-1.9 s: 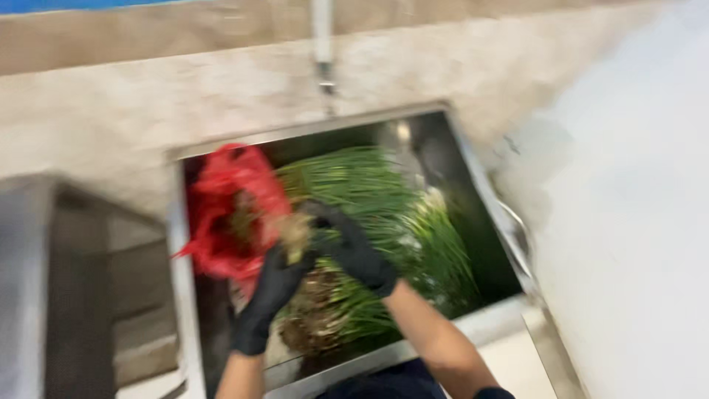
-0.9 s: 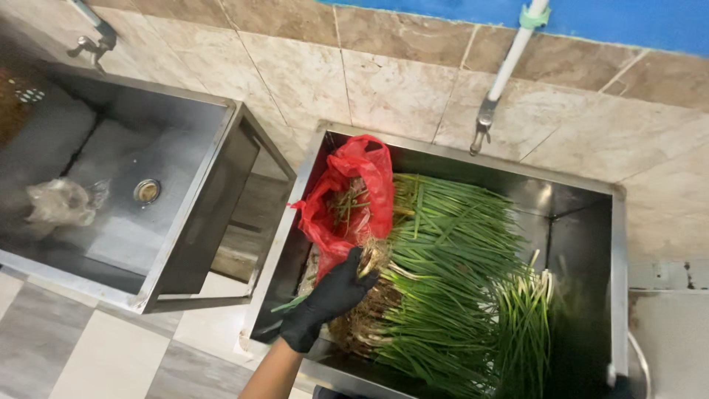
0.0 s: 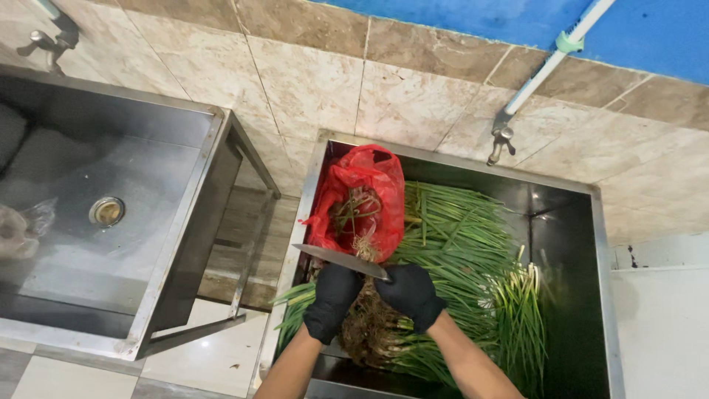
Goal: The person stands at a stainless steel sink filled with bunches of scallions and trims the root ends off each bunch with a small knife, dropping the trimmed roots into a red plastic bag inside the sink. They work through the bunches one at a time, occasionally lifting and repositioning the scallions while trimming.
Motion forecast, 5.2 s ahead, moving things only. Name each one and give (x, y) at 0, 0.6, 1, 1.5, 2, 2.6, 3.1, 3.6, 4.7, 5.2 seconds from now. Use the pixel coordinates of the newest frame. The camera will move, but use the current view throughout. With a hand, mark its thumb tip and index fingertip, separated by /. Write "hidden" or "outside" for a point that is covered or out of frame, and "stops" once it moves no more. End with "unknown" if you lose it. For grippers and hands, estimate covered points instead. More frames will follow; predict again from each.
steel kitchen knife: (346, 263) (378, 232) (414, 225) (475, 258) (448, 235) stops
small bunch of scallions: (328, 283) (324, 268) (334, 265) (365, 308) (409, 278) (385, 290) (384, 254) (390, 262) (373, 274) (353, 282)
single scallion: hidden hidden hidden hidden hidden hidden hidden hidden (396, 241) (380, 238)
left hand: (362, 273)/(358, 269) (356, 253)/(345, 255) (358, 249)/(357, 246) (381, 295)/(378, 297) (411, 252)/(418, 249) (379, 253)/(384, 242) (377, 221)/(375, 208) (375, 225)/(376, 215) (400, 244)/(394, 239) (383, 254)/(377, 249)
right hand: (377, 278)/(387, 284) (403, 261)/(410, 262) (418, 258)/(420, 260) (456, 274)/(458, 278) (397, 296)/(397, 268) (400, 256)/(407, 245) (379, 280)/(392, 257) (395, 254)/(390, 251) (412, 245)/(414, 234) (401, 235)/(399, 232)

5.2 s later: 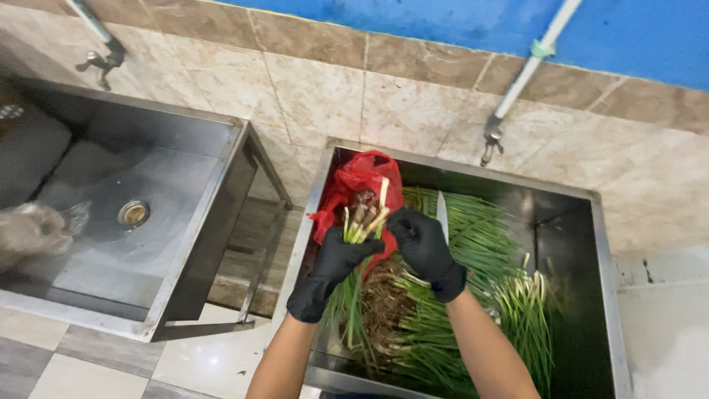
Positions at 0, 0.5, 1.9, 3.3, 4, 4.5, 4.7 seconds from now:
small bunch of scallions: (350, 272) (314, 282) (334, 286) (320, 258) (377, 266) (330, 279) (293, 286)
single scallion: (377, 231) (322, 254) (346, 256) (321, 229) (379, 237) (328, 249) (291, 257)
left hand: (379, 245)/(374, 242) (320, 248)/(325, 250) (346, 251)/(347, 243) (316, 212)/(319, 213) (378, 222)/(378, 231) (318, 232)/(321, 233) (282, 245)/(287, 249)
right hand: (393, 223)/(391, 221) (356, 196)/(358, 187) (362, 219)/(354, 222) (344, 251)/(337, 252) (419, 273)/(415, 265) (378, 278)/(373, 276) (369, 241)/(364, 237)

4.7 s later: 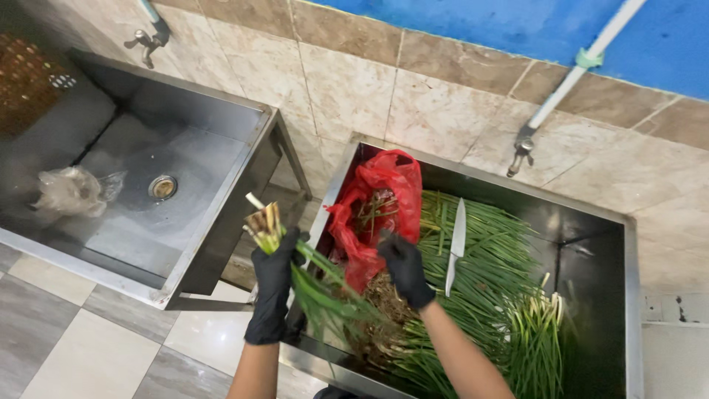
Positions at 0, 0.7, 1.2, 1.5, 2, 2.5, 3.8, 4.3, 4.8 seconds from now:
small bunch of scallions: (301, 275) (359, 289) (443, 307) (457, 304) (389, 282) (410, 270) (345, 285) (311, 288) (322, 274)
single scallion: (302, 246) (375, 266) (573, 338) hidden hidden hidden hidden hidden hidden
single scallion: hidden hidden hidden (467, 283) (515, 248) (505, 239) (372, 251) (329, 239) (348, 236)
left hand: (295, 233)/(299, 238) (373, 255)/(372, 260) (457, 265)/(462, 259) (465, 266)/(468, 249) (401, 240)/(400, 240) (428, 225)/(424, 229) (368, 259)/(369, 264) (324, 249)/(327, 258) (343, 247)/(343, 257)
right hand: (382, 240)/(378, 236) (387, 272)/(379, 258) (533, 323)/(535, 312) (466, 287)/(466, 281) (518, 247)/(513, 237) (509, 228)/(500, 229) (505, 195)/(491, 211) (386, 184)/(387, 173) (396, 181)/(391, 180)

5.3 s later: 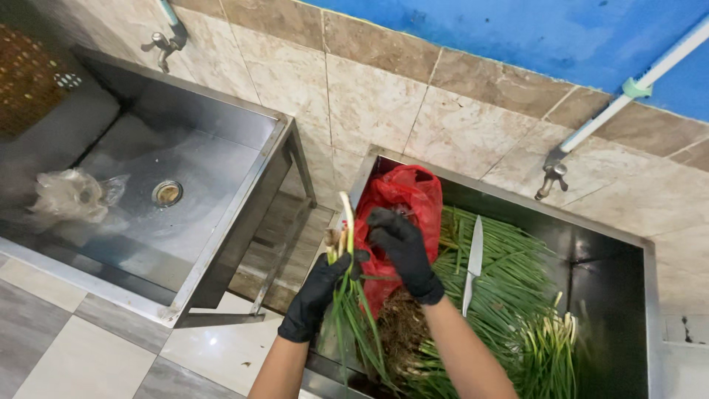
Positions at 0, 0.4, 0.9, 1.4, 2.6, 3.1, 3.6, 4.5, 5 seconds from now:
small bunch of scallions: (346, 294) (351, 296) (348, 282) (363, 277) (329, 284) (316, 305) (329, 295) (294, 311) (390, 321)
single scallion: (351, 255) (360, 263) (349, 242) (371, 234) (341, 261) (310, 261) (322, 251) (280, 269) (422, 291)
left hand: (347, 254)/(360, 257) (358, 259)/(365, 263) (341, 238)/(348, 236) (356, 220)/(357, 228) (336, 269)/(337, 262) (300, 265)/(301, 273) (307, 255)/(312, 271) (265, 275)/(268, 282) (404, 288)/(404, 290)
right hand: (377, 231)/(376, 213) (385, 222)/(379, 219) (390, 233)/(372, 233) (421, 273)/(411, 273) (370, 271)/(361, 268) (400, 202)/(405, 183) (405, 298)/(392, 286) (414, 221)/(409, 212) (422, 310)/(422, 282)

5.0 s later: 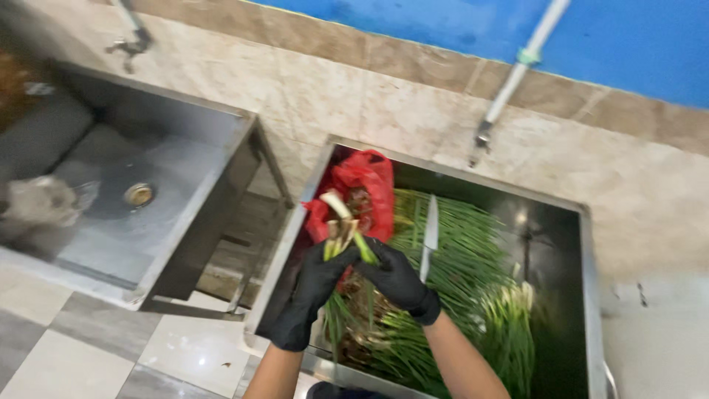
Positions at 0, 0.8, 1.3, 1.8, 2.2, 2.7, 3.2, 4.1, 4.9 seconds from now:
small bunch of scallions: (337, 279) (419, 279) (364, 268) (362, 239) (326, 229) (314, 233) (289, 233) (264, 234) (246, 224)
single scallion: hidden (439, 260) (447, 235) (387, 218) (342, 200) (322, 199) (294, 207) (269, 202) (252, 218)
left hand: (349, 248)/(350, 252) (432, 249)/(436, 253) (381, 237)/(383, 225) (382, 204)/(378, 204) (339, 190)/(339, 192) (314, 199)/(322, 196) (285, 203)/(293, 203) (261, 202)/(263, 203) (245, 209)/(248, 213)
right hand: (366, 268)/(366, 242) (461, 249)/(457, 242) (455, 202)/(444, 200) (419, 195)/(393, 199) (382, 241)/(375, 239) (380, 228)/(376, 225) (353, 242)/(345, 244) (326, 236)/(318, 232) (298, 216)/(297, 214)

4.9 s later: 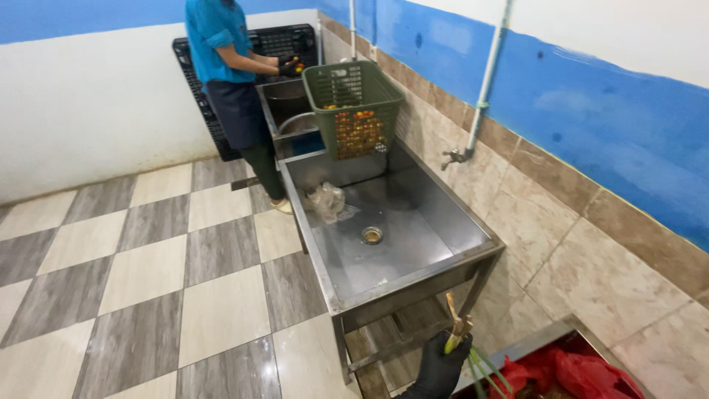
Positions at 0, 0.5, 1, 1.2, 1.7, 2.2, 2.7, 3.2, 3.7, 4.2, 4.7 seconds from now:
small bunch of scallions: (459, 348) (433, 346) (455, 388) outside outside (405, 375) (408, 365) (378, 340) (396, 349) outside outside
single scallion: (468, 348) (443, 340) (473, 371) (475, 383) outside (431, 370) (446, 373) (428, 353) (411, 334) outside hidden
left hand: (469, 336)/(467, 340) (441, 330)/(443, 339) (468, 380)/(467, 372) (471, 387)/(474, 383) (478, 391)/(476, 397) (430, 382)/(438, 361) (437, 384)/(450, 374) (438, 361)/(441, 345) (412, 326)/(413, 325) (477, 384)/(479, 391) outside
right hand: (504, 380)/(503, 378) (518, 358)/(520, 350) (496, 356)/(495, 348) (506, 373)/(499, 363) (533, 367)/(522, 367) outside/(567, 398) (524, 383)/(514, 366) (510, 329)/(507, 324) (535, 384)/(538, 395) outside outside

